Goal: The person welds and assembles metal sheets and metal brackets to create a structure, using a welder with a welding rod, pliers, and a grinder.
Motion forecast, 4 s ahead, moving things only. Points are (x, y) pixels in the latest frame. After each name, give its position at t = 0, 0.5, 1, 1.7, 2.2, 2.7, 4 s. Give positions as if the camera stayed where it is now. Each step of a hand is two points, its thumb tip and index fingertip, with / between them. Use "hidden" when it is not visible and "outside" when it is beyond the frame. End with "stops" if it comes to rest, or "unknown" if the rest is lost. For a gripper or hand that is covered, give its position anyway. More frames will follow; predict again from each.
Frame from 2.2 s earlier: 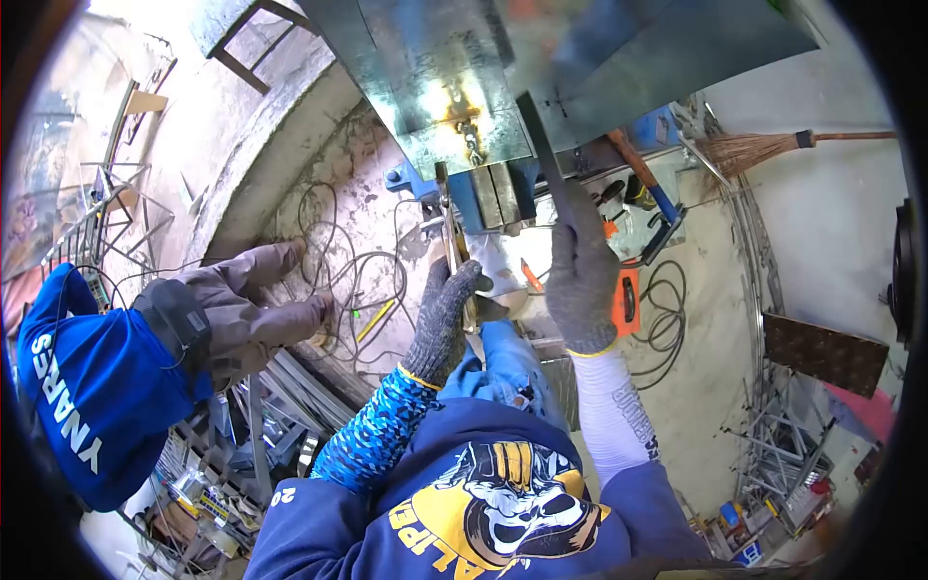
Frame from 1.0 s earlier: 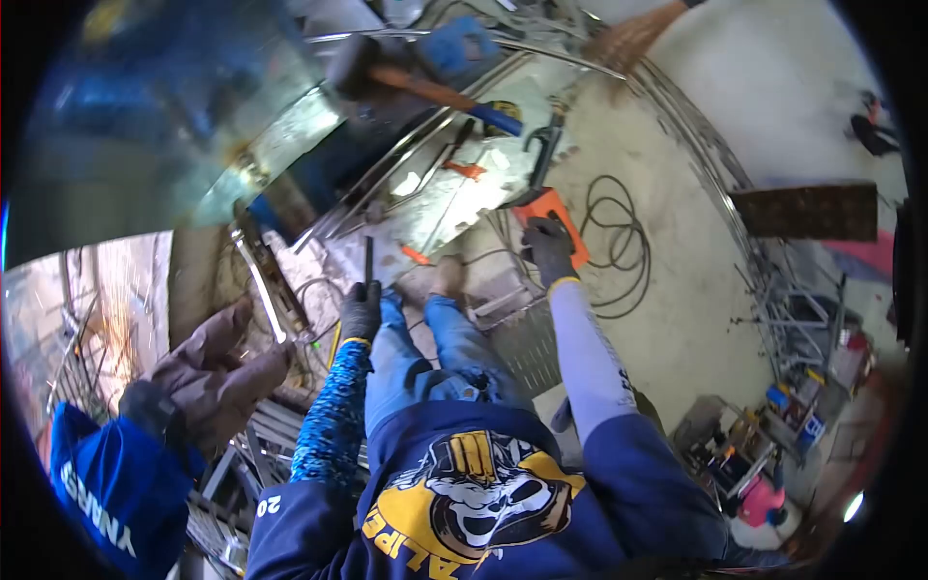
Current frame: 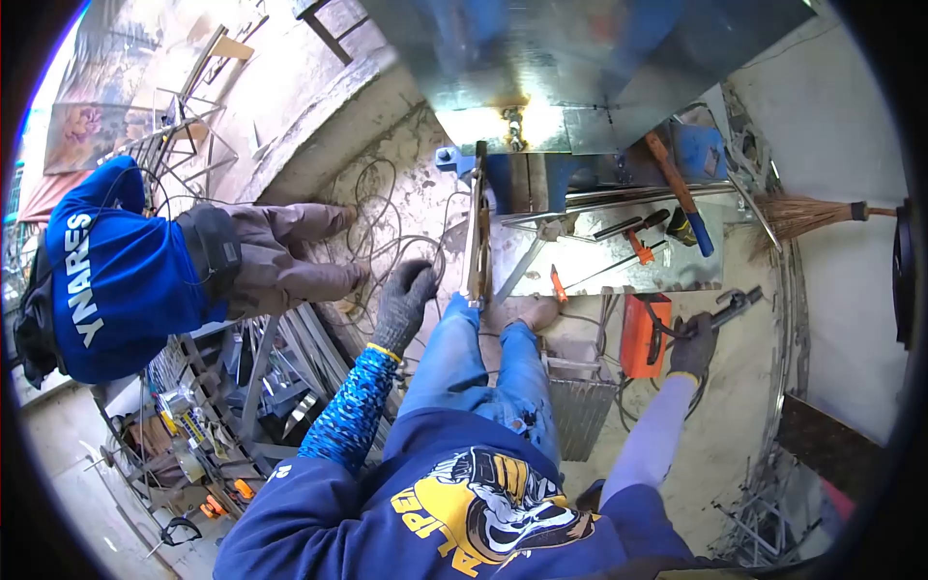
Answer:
welding electrode holder with rod: (728, 312) (706, 377) (708, 424) (670, 394) (635, 412) (635, 400) (630, 393)
folded sheet metal tray: (558, 65) (559, 57) (545, 92) (537, 118) stops
left hand: (431, 272)/(433, 266) (483, 251)/(488, 229) (491, 245)/(498, 249) (482, 251)/(495, 236) (487, 231)/(497, 237) stops
right hand: (705, 316)/(701, 317) (662, 411)/(680, 380) (674, 443)/(673, 406) (623, 397)/(648, 388) (582, 413)/(604, 397) (576, 411)/(605, 383) (576, 404)/(602, 384)

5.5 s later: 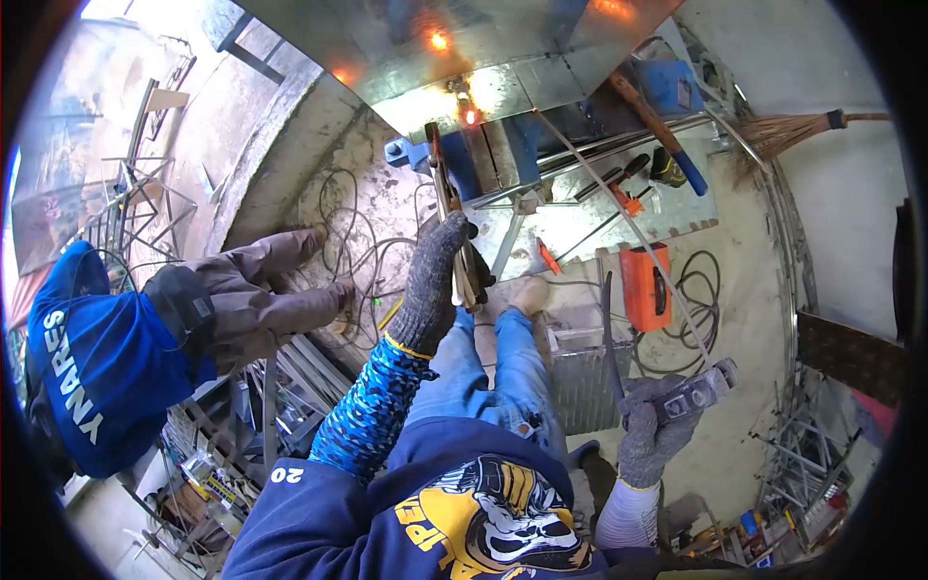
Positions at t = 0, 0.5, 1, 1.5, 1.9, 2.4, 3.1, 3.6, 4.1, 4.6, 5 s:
flat metal file: (508, 244) (508, 244) (508, 244) (508, 244) (508, 244) (508, 244) (508, 247) (536, 292) (495, 156) (553, 129) (488, 147)
welding electrode holder with rod: (693, 394) (748, 352) (719, 254) (690, 207) (693, 208) (678, 218) stops
folded sheet metal tray: (457, 46) (419, 29) outside (397, 28) (397, 28) (397, 28) (495, 39) (549, 2) (551, 28) (551, 23) (542, 19)
left hand: (454, 220)/(474, 233) (445, 224)/(465, 231) (424, 249)/(441, 247) (434, 300)/(428, 288) (461, 312)/(460, 306) (420, 276)/(432, 261) (458, 240)/(468, 230) (469, 242)/(469, 220) (442, 223)/(469, 213) (467, 231)/(476, 215) (464, 221)/(470, 207)
right hand: (643, 402)/(670, 378) (746, 357)/(736, 335) (701, 248)/(697, 250) (675, 207)/(670, 210) (672, 220)/(685, 217) (673, 252)/(689, 243) (490, 272)/(506, 275) (525, 324)/(527, 326) (527, 222)/(528, 182) (526, 216)/(537, 157) (531, 229)/(532, 177)

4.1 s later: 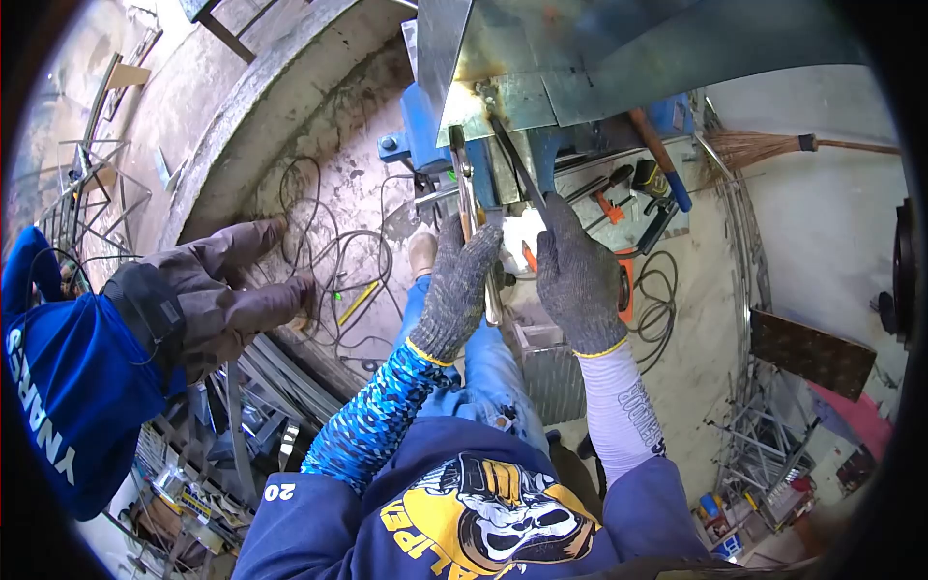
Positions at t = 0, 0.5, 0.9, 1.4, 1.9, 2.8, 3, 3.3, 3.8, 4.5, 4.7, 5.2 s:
flat metal file: (518, 167) (594, 154) (515, 158) (515, 153) (585, 156) (530, 152) (514, 154) (516, 144) (511, 145) (593, 190) (570, 211) (538, 157)
locking pliers: (470, 217) (470, 217) (472, 216) (473, 215) (477, 220) (473, 219) (471, 219) (473, 220) (478, 220) (488, 228) (499, 228) (487, 225)
folded sheet metal tray: (602, 51) (606, 47) (602, 43) (597, 51) (547, 60) (580, 47) (578, 44) (570, 35) (544, 32) (464, 33) (461, 39) (500, 51)
left hand: (457, 233)/(481, 221) (483, 242)/(490, 224) (487, 234)/(489, 218) (490, 230)/(487, 217) (488, 227)/(482, 213) stops
right hand: (551, 239)/(556, 200) (565, 238)/(584, 182) (559, 247)/(564, 196) (549, 239)/(554, 189) (572, 242)/(594, 198) (551, 239)/(565, 178) (548, 241)/(552, 183) (554, 229)/(570, 167) (534, 217)/(545, 157) (599, 248)/(617, 207) (577, 253)/(592, 214) (546, 250)/(562, 199)

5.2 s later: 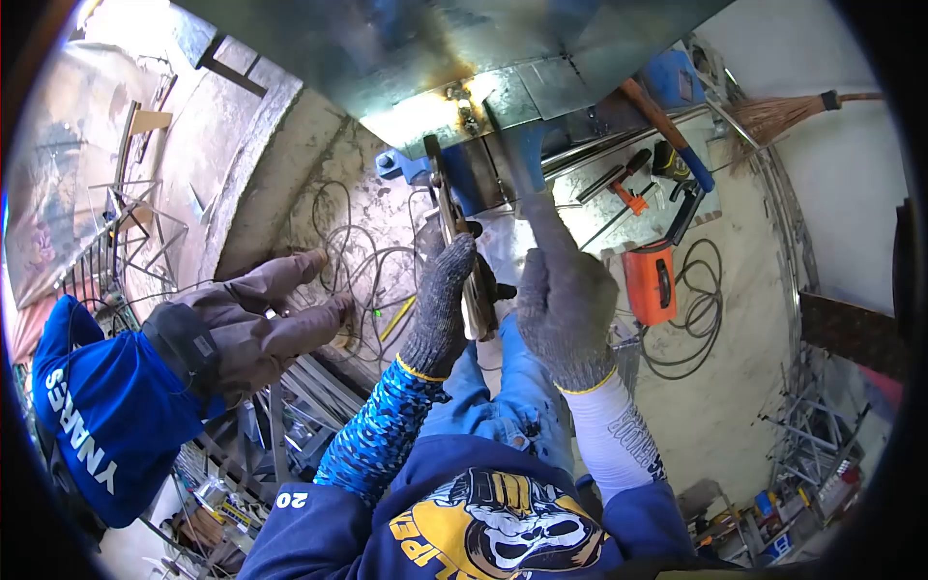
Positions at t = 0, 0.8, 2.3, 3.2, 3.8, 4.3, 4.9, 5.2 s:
flat metal file: (508, 152) (599, 232) (619, 298) (588, 238) (656, 298) (653, 303) (677, 325) (703, 333)
locking pliers: (457, 232) (468, 272) (462, 344) (438, 336) (460, 346) (407, 220) (383, 208) (413, 193)
folded sheet metal tray: (442, 51) outside (488, 119) (464, 93) (454, 96) (449, 74) (422, 80) (430, 80)
left hand: (460, 240)/(478, 230) (452, 172)/(302, 126) (357, 99)/(355, 83) (344, 117)/(337, 89) (340, 100)/(343, 81) (332, 65)/(339, 55) (339, 138)/(357, 126) (384, 136)/(404, 126)
right hand: (531, 252)/(534, 194) (604, 301)/(625, 251) (617, 363)/(637, 319) (607, 340)/(631, 271) (652, 368)/(680, 325) (652, 378)/(671, 336) (668, 386)/(686, 348) (688, 390)/(709, 351)

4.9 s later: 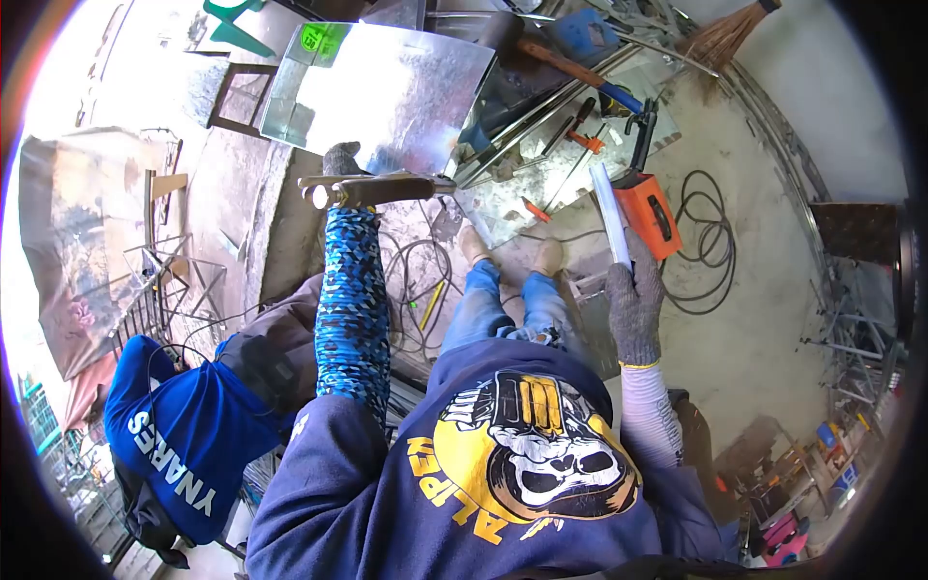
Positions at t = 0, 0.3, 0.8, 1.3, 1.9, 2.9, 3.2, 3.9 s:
flat metal file: (610, 215) (636, 216) (647, 228) (626, 222) (631, 226) (582, 141) (554, 129) (391, 20)
locking pliers: (377, 188) (396, 175) (391, 164) (456, 104) (430, 129) (476, 107) (508, 108) (215, 184)
folded sheet metal tray: (380, 99) (385, 97) (388, 94) (388, 95) (391, 101) (409, 108) (401, 104) (302, 136)
left hand: (337, 150)/(348, 140) (368, 142)/(381, 133) (410, 153)/(409, 148) (389, 134)/(395, 127) (433, 164)/(387, 146) (494, 157)/(484, 151) (478, 154)/(489, 150) (221, 189)/(260, 151)
right hand: (619, 266)/(628, 233) (641, 268)/(651, 232) (652, 276)/(659, 244) (640, 272)/(644, 236) (644, 274)/(648, 240) (529, 165)/(535, 170) (492, 143)/(501, 140) (342, 133)/(366, 90)

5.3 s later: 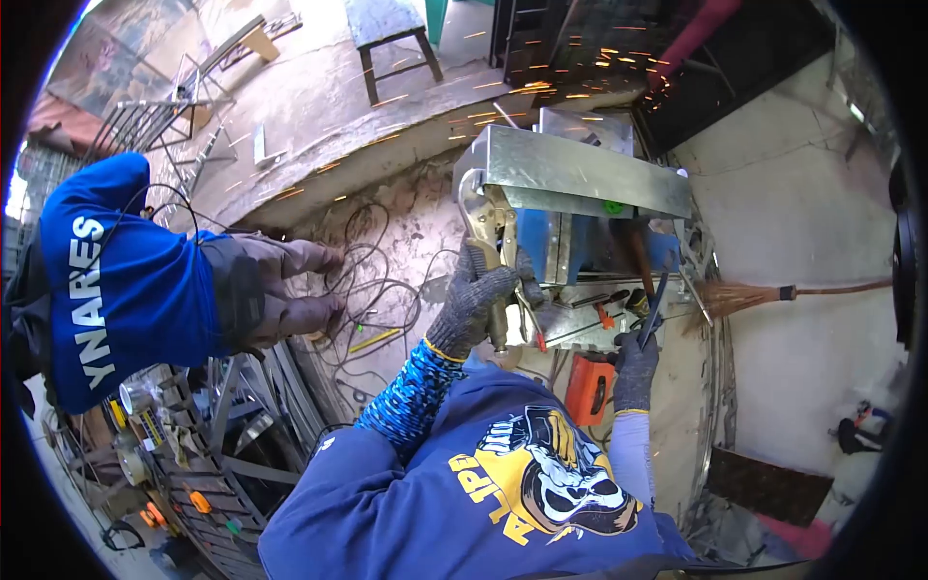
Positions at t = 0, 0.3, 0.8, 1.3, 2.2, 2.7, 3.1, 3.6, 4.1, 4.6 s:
flat metal file: (652, 309) (630, 289) (606, 287) (587, 284) (576, 242) (564, 333) (564, 333) hidden hidden hidden
welding electrode holder with rod: (639, 335) (639, 335) (639, 335) (639, 335) (639, 335) (639, 335) (644, 336) (691, 351) (728, 295) (751, 238)
locking pliers: (490, 258) (478, 249) (472, 242) (513, 244) (650, 319) (667, 299) (645, 246) (524, 168) (508, 171) (519, 169)
folded sheet metal tray: (577, 177) (561, 170) (572, 169) (620, 199) (690, 233) (689, 224) (678, 165) (563, 130) (507, 120) (509, 122)
left hand: (512, 275)/(507, 236) (506, 272)/(509, 248) (497, 255)/(504, 240) (522, 272)/(536, 240) (651, 332)/(652, 299) (669, 310)/(664, 276) (658, 252)/(640, 207) (543, 176)/(537, 169) (528, 177)/(524, 172) (542, 178)/(540, 178)
right hand: (627, 335)/(628, 334) (607, 317)/(611, 317) (590, 338)/(594, 334) (589, 295)/(601, 291) (605, 276)/(595, 280) (618, 345)/(619, 351) (627, 340)/(630, 345) (678, 363)/(674, 358) (701, 318)/(704, 300) (723, 267)/(716, 234)

